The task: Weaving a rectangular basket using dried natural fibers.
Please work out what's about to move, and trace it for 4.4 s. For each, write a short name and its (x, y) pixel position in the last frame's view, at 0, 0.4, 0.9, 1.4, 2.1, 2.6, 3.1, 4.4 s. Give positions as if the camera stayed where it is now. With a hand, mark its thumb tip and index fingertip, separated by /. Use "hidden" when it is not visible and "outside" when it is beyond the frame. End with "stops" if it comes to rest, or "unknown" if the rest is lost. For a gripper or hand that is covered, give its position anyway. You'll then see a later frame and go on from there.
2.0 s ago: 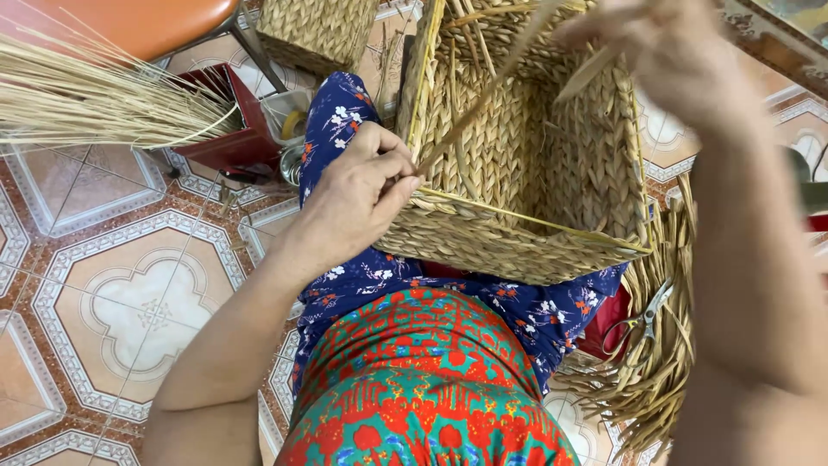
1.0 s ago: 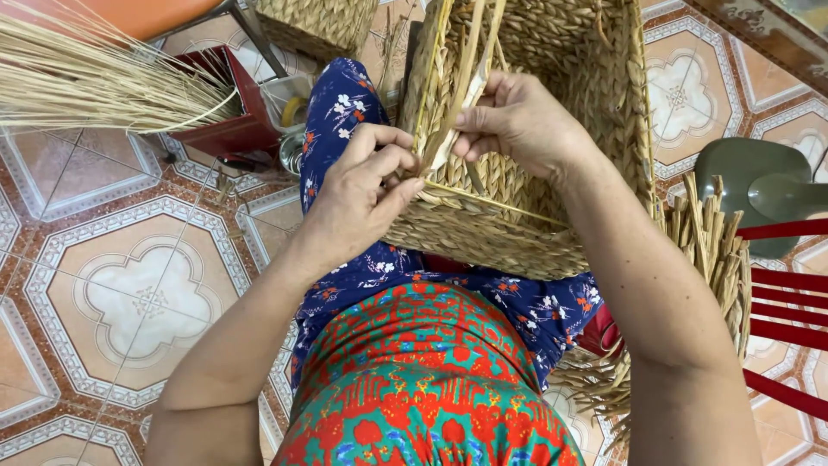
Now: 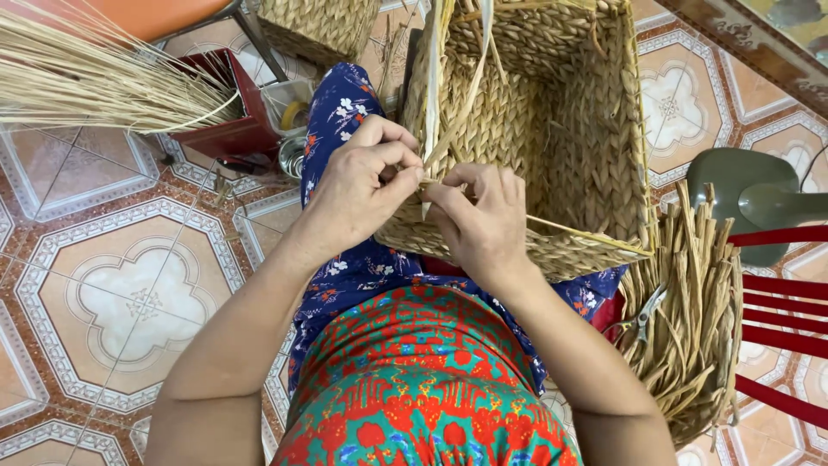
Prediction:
flat dried fiber strand: (437, 78) (448, 303) (413, 324) (494, 291) (558, 61) (594, 106) (549, 85) (454, 328)
left hand: (418, 173)/(411, 172) (413, 173)/(410, 166) (406, 168)/(405, 146) (407, 176)/(415, 163) (433, 182)/(427, 169) (434, 179)/(431, 168) (422, 191)/(424, 152) (421, 165)/(410, 163)
right hand: (427, 211)/(429, 197) (499, 366)/(480, 360) (453, 441)/(433, 419) outside/(605, 427) outside outside/(574, 13) (506, 16)/(490, 43) (424, 262)/(406, 241)

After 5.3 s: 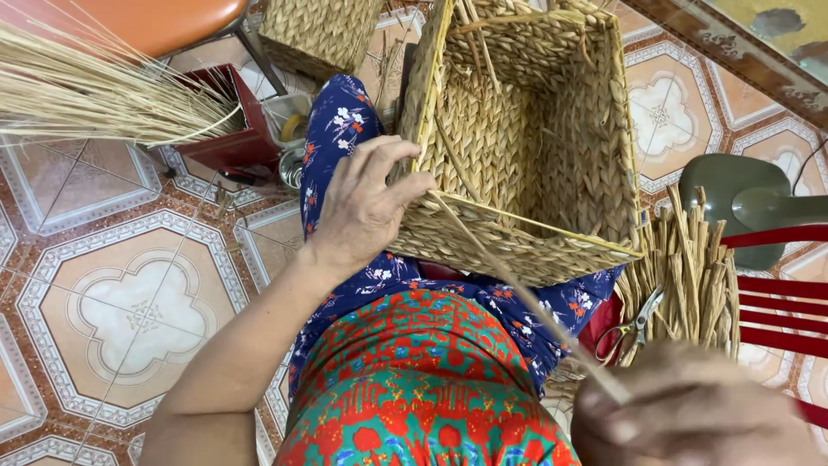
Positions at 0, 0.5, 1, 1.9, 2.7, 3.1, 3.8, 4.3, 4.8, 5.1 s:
flat dried fiber strand: (528, 300) (534, 89) (574, 104) (451, 111) (483, 322) (474, 319) (400, 328) (564, 89) (529, 95) (528, 97)
open rectangular woven basket: (517, 140) (529, 147) (532, 145) (531, 142) (520, 140) (520, 140) (523, 142) (527, 147) (536, 146) (538, 145)
left hand: (409, 192)/(428, 181) (441, 187)/(430, 188) (444, 210)/(443, 194) (437, 196)/(428, 187) (435, 175)/(422, 183) (432, 171)/(425, 173) (422, 192)/(437, 188) (445, 189)/(439, 184) (445, 184)/(440, 175) (453, 189)/(444, 187)

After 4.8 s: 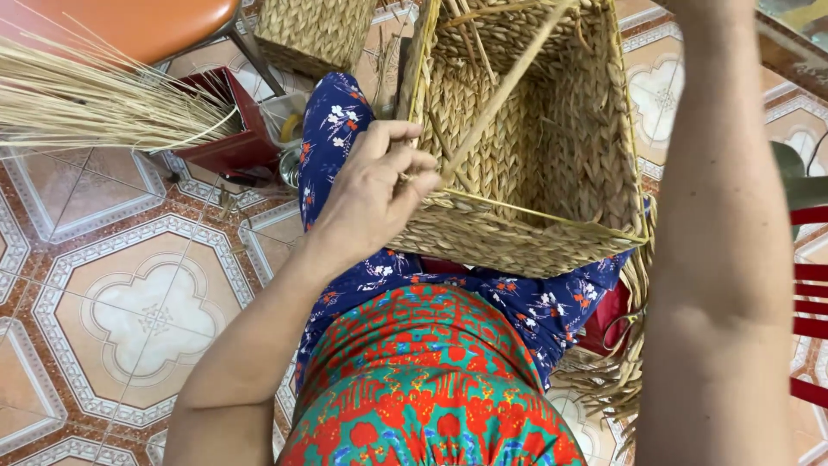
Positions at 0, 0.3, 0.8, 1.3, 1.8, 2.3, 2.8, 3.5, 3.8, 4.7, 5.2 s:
flat dried fiber strand: (511, 80) (510, 83) (449, 65) (438, 70) (427, 69) (414, 75) (425, 80) (488, 318) (467, 330) (550, 93) (571, 92)
left hand: (431, 177)/(425, 169) (439, 181)/(430, 180) (432, 179)/(418, 176) (428, 202)/(412, 171) (426, 200)/(410, 171) (427, 202)/(419, 157) (425, 214)/(415, 168) (424, 181)/(408, 178) (425, 182)/(410, 180) (434, 197)/(437, 190) (436, 202)/(431, 181)
right hand: outside outside (489, 27)/(478, 57) (477, 35)/(465, 65) (465, 40)/(459, 73) (445, 103)/(437, 112) (438, 132)/(433, 142) (504, 315)/(499, 304) (446, 244)/(425, 225) outside unknown

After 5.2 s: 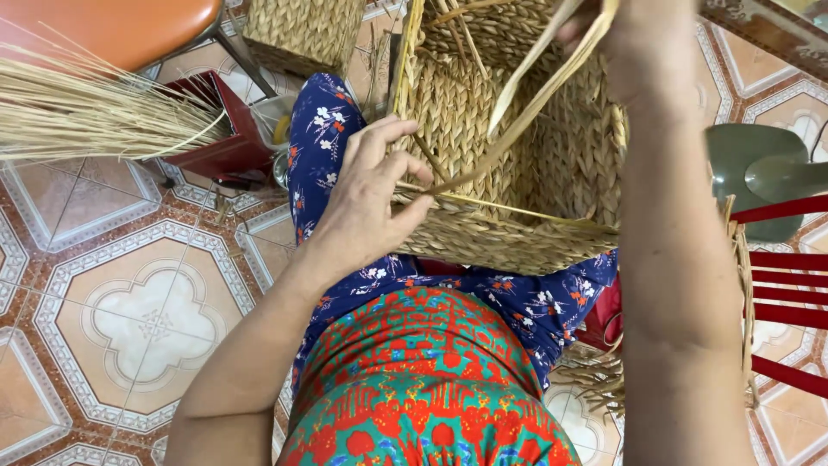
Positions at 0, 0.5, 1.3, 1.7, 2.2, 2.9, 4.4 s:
flat dried fiber strand: (559, 80) (492, 79) (488, 80) (498, 81) (484, 82) (442, 77) (436, 82)

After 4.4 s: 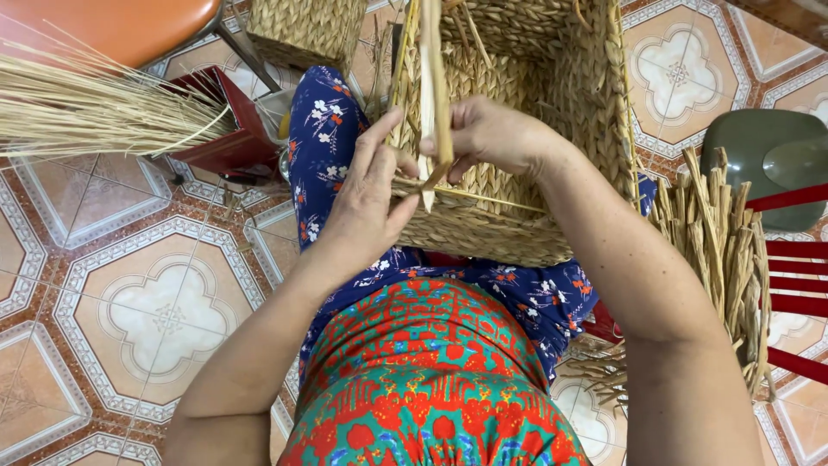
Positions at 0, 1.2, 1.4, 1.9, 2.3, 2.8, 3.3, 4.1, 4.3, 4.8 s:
flat dried fiber strand: (436, 78) (482, 314) (606, 289) (565, 209) (479, 66) (497, 91) (463, 78) (422, 142) (491, 319) (516, 316)
left hand: (416, 197)/(405, 169) (421, 173)/(401, 170) (421, 179)/(411, 168) (421, 198)/(435, 187) (430, 177)/(424, 178) (435, 197)/(426, 186) (431, 199)/(419, 177) (426, 173)/(415, 177) (428, 173)/(414, 175) (426, 175)/(408, 172)
right hand: (425, 142)/(417, 149) (446, 271)/(435, 256) (608, 293)/(567, 271) (707, 224)/(633, 219) unknown

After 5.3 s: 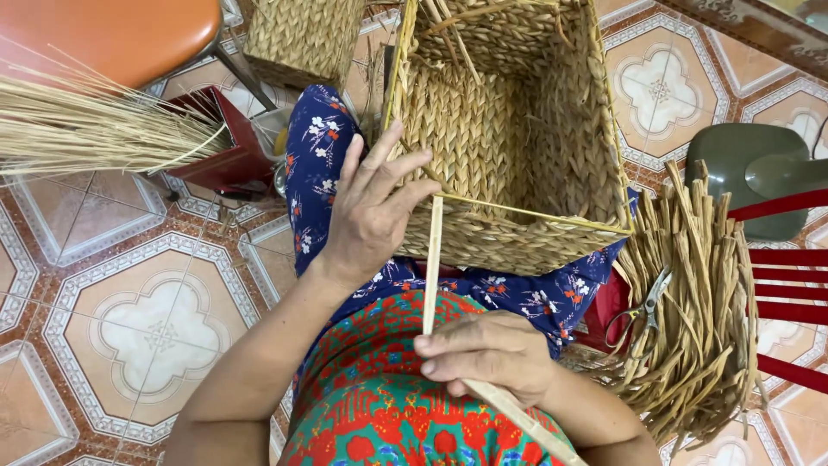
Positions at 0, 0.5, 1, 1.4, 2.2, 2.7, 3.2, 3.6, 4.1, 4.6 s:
flat dried fiber strand: (430, 324) (510, 86) (504, 88) (470, 90) (435, 123) (432, 171) (476, 245) (571, 330) (479, 87) (514, 90)
left hand: (414, 194)/(432, 191) (444, 201)/(431, 193) (435, 196)/(427, 184) (435, 202)/(426, 178) (438, 200)/(423, 183) (428, 182)/(415, 182) (430, 184)/(415, 184) (426, 203)/(442, 197) (445, 190)/(436, 192) (452, 206)/(441, 186)
right hand: (449, 393)/(439, 367) outside unknown

